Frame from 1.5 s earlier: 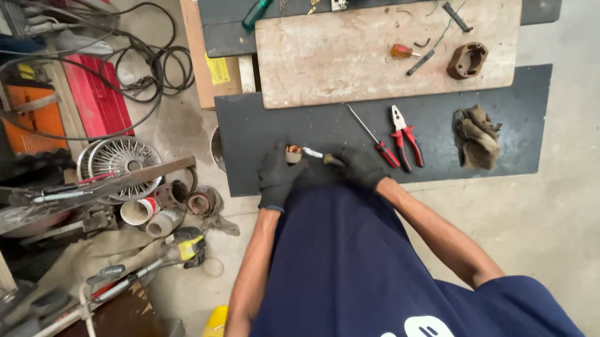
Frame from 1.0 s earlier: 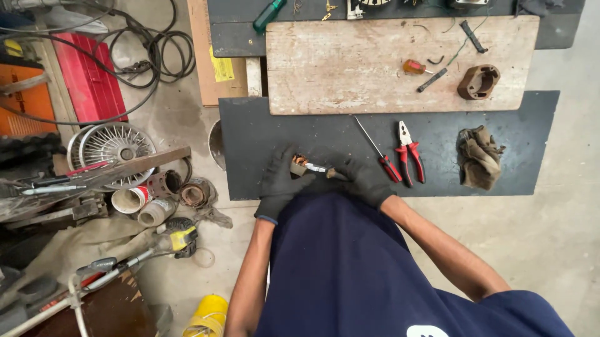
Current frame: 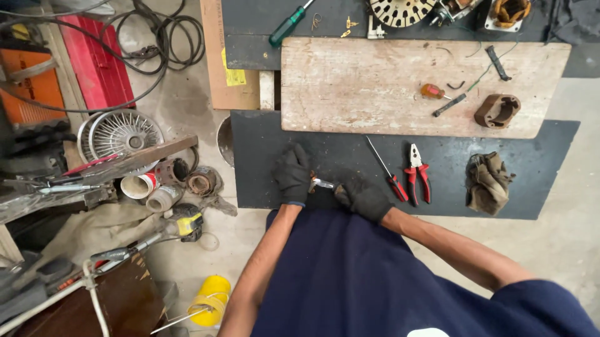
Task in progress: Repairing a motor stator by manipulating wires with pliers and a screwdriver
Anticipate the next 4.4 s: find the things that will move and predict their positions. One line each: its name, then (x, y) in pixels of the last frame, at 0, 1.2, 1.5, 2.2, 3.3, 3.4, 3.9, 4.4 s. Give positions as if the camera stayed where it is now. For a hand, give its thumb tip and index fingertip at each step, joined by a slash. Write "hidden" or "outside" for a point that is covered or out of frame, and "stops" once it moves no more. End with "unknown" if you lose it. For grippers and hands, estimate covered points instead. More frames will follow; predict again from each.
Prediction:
right hand: (339, 194)/(339, 185) (340, 191)/(337, 183) (334, 198)/(330, 181) (336, 198)/(338, 186) (337, 197)/(335, 179) (338, 199)/(335, 180) (342, 207)/(334, 187) (331, 197)/(329, 175)

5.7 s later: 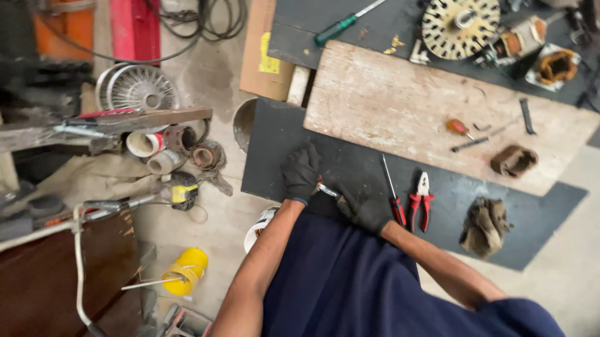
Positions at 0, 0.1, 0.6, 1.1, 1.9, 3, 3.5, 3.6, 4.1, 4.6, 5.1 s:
diagonal cutters with black and yellow handles: (339, 198) (341, 199) (337, 201) (356, 187) (365, 180) stops
long screwdriver with red and black handle: (393, 193) (393, 193) (393, 193) (393, 193) (389, 178) (360, 214) (359, 214) (353, 216) (337, 199) (342, 207) (337, 200)
left hand: (315, 147)/(310, 159) (313, 146)/(309, 160) (314, 146)/(309, 152) (310, 148)/(314, 159) (309, 144)/(322, 149) (351, 185)/(352, 188) (327, 161)/(328, 166) (311, 154)/(311, 157) (305, 150)/(317, 148) stops
right hand: (343, 212)/(337, 186) (343, 213)/(335, 182) (337, 209)/(338, 191) (358, 197)/(361, 189) (392, 197)/(398, 183) (361, 220)/(351, 215) (361, 221)/(355, 209) (356, 225)/(353, 204) (347, 219)/(344, 202) (347, 214)/(341, 209) (351, 213)/(345, 198)

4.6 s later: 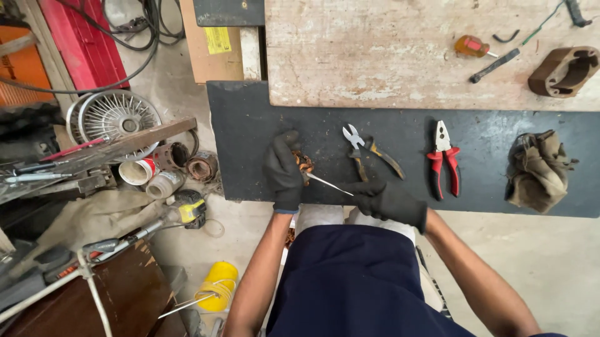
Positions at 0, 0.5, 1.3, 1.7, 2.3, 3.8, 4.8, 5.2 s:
long screwdriver with red and black handle: (349, 193) (341, 185) (342, 183) (341, 184) (355, 154) (328, 188) (336, 194) (329, 190)
right hand: (354, 200)/(346, 196) (358, 199)/(347, 182) (361, 199)/(344, 181) (359, 200)/(344, 179) (359, 155)/(336, 155) (336, 202)/(327, 183) (338, 205)/(340, 205) (329, 200)/(332, 198)

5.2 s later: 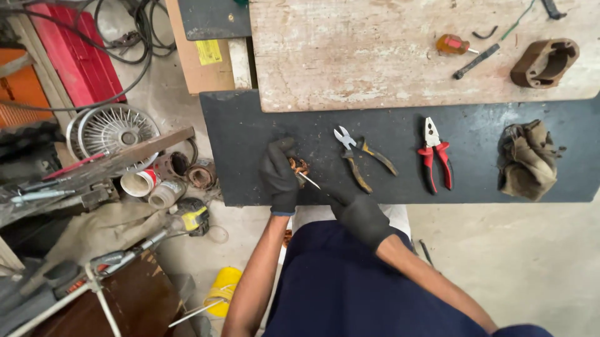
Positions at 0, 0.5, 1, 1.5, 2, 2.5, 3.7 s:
long screwdriver with red and black handle: (324, 192) (331, 197) (334, 191) (342, 155) (338, 145) (330, 163) (317, 195)
left hand: (271, 142)/(291, 141) (271, 146)/(291, 143) (270, 145)/(290, 141) (270, 143)/(290, 140) (278, 138)/(295, 136) stops
right hand: (324, 203)/(328, 200) (335, 205)/(333, 199) (343, 202)/(339, 193) (333, 159)/(347, 166) (320, 147)/(334, 151) (316, 164)/(333, 173) (332, 210)/(325, 203)

